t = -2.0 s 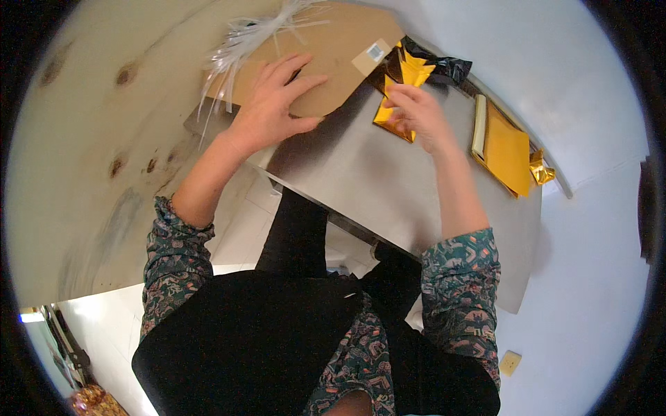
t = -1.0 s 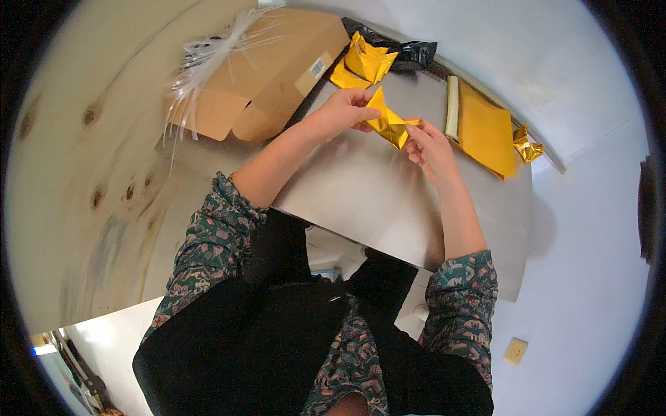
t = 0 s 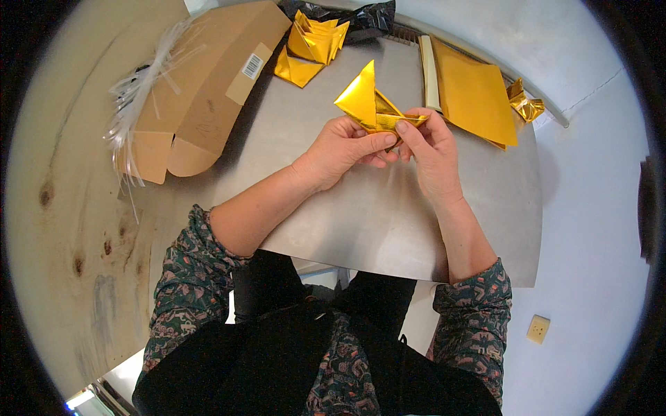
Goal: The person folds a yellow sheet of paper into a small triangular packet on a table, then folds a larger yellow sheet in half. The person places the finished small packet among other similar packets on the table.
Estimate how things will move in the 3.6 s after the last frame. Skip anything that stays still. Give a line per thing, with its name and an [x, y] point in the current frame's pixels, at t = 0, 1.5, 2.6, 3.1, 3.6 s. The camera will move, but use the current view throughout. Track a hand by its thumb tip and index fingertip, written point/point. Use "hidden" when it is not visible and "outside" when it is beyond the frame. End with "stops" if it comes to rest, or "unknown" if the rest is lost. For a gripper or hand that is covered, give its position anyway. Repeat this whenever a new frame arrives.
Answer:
left hand: [388, 136]/[395, 131] [395, 138]/[399, 131] [400, 139]/[404, 153] [401, 144]/[403, 153] [404, 148]/[406, 159]
right hand: [400, 123]/[402, 114] [404, 119]/[403, 124] [413, 117]/[412, 119] stops

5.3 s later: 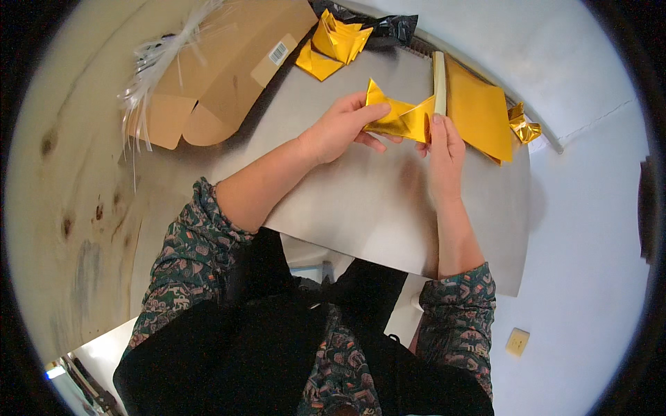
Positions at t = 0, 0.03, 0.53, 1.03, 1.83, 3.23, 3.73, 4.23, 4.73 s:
folded gold paper packet: [401, 119] [401, 119] [399, 126] [391, 126] [369, 157] [364, 159] [366, 161] [365, 159] [344, 136]
left hand: [388, 100]/[396, 108] [389, 100]/[397, 110] [392, 105]/[399, 126] [388, 111]/[378, 123] [351, 197]/[368, 150] [357, 239]/[378, 175] [363, 240]/[373, 181] [359, 241]/[371, 181] [359, 239]/[361, 179]
right hand: [435, 116]/[427, 122] [431, 118]/[423, 126] [421, 123]/[418, 132] [409, 127]/[408, 140] [388, 190]/[382, 156] [389, 210]/[383, 175] [396, 198]/[389, 167] [406, 176]/[403, 147] [351, 172]/[340, 142]

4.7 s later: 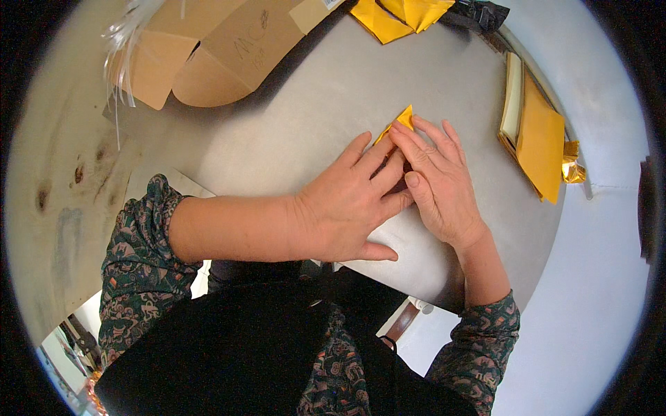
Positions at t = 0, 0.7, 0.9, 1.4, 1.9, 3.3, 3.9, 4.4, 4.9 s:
folded gold paper packet: [403, 125] [400, 136] [406, 140] [407, 152] [406, 145] [390, 153] [464, 107] [465, 113] [440, 117]
folded gold paper packet: [380, 25] [380, 25] [380, 25] [380, 25] [380, 25] [380, 25] [393, 23] [410, 98] [402, 93]
left hand: [388, 250]/[409, 182] [392, 248]/[409, 169] [392, 245]/[417, 166] [376, 197]/[396, 148] [373, 193]/[387, 145] [373, 166]/[379, 157] [405, 27]/[397, 15] [400, 72]/[391, 44] [402, 74]/[394, 74]
right hand: [403, 174]/[396, 130] [412, 146]/[403, 113] [417, 145]/[406, 114] [418, 148]/[406, 115] [417, 144]/[408, 112] [468, 142]/[460, 123] [483, 138]/[474, 135] [486, 138]/[477, 140] [467, 132]/[458, 137]

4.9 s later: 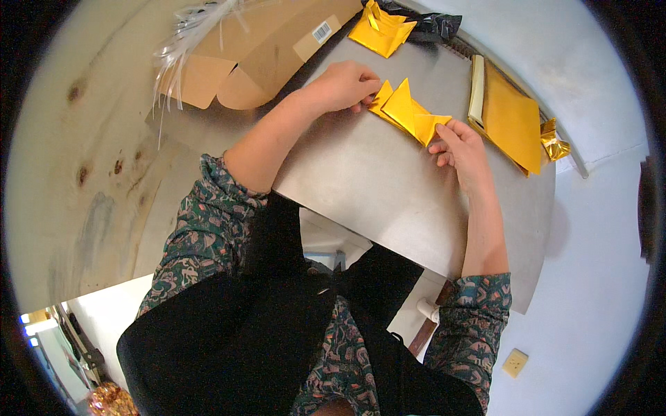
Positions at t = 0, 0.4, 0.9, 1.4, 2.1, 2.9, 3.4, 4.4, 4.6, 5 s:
folded gold paper packet: [415, 115] [414, 117] [415, 117] [416, 118] [420, 121] [412, 108] [389, 66] [386, 53] [390, 57] [418, 75]
folded gold paper packet: [383, 103] [397, 127] [404, 130] [410, 134] [413, 142] [404, 127] [379, 67] [372, 37] stops
left hand: [379, 86]/[375, 89] [394, 102]/[388, 100] [397, 103]/[390, 102] [396, 101]/[392, 100] [400, 105]/[397, 103] [387, 91]/[383, 90] [360, 53]/[359, 55] [360, 43]/[359, 46] [369, 45]/[369, 48] [412, 72]/[409, 70]
right hand: [439, 123]/[433, 130] [438, 124]/[431, 124] [444, 120]/[446, 116] [448, 121]/[445, 120] [449, 126]/[448, 123] [443, 111]/[439, 109] [414, 53]/[411, 56] [425, 52]/[419, 54] [426, 67]/[418, 71] [436, 93]/[434, 90]

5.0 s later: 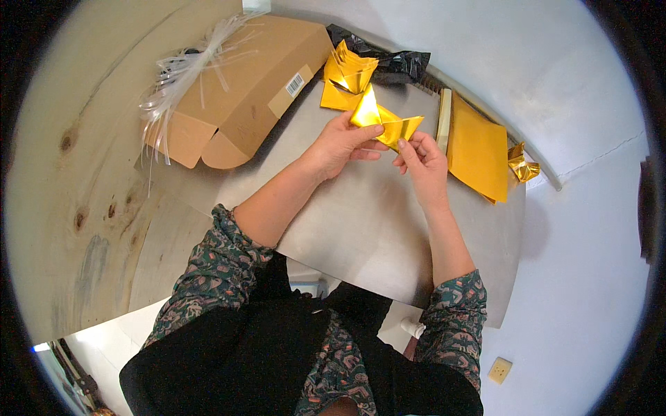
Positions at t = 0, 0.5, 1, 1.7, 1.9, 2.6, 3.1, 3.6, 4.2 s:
folded gold paper packet: [385, 124] [388, 116] [403, 164] [419, 139] [414, 146] [414, 157] [411, 164] [417, 164] [416, 174]
left hand: [379, 123]/[377, 117] [382, 125]/[385, 121] [388, 164]/[399, 140] [393, 147]/[387, 124] [394, 152]/[391, 135] [398, 159]/[402, 142] [402, 158]/[406, 144] [400, 160]/[407, 146] [403, 167]/[409, 151]
right hand: [401, 140]/[400, 136] [411, 138]/[419, 120] [422, 144]/[418, 137] [443, 138]/[445, 127] [431, 145]/[438, 129] [413, 153]/[417, 144] [415, 155]/[420, 147] [413, 158]/[420, 151] [415, 167]/[421, 161]

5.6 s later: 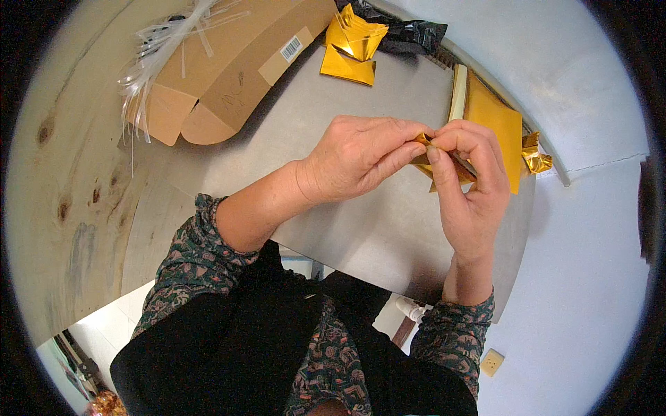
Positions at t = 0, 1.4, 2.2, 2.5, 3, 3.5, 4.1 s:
left hand: [417, 151]/[423, 132] [412, 149]/[418, 142] [414, 150]/[419, 142] [409, 148]/[415, 143] [401, 128]/[404, 136] [406, 127]/[409, 138] [413, 143]/[409, 152]
right hand: [433, 151]/[439, 145] [427, 153]/[432, 144] [425, 153]/[430, 146] [422, 154]/[428, 146] [420, 143]/[428, 131] [439, 127]/[440, 126] [428, 133]/[428, 131]

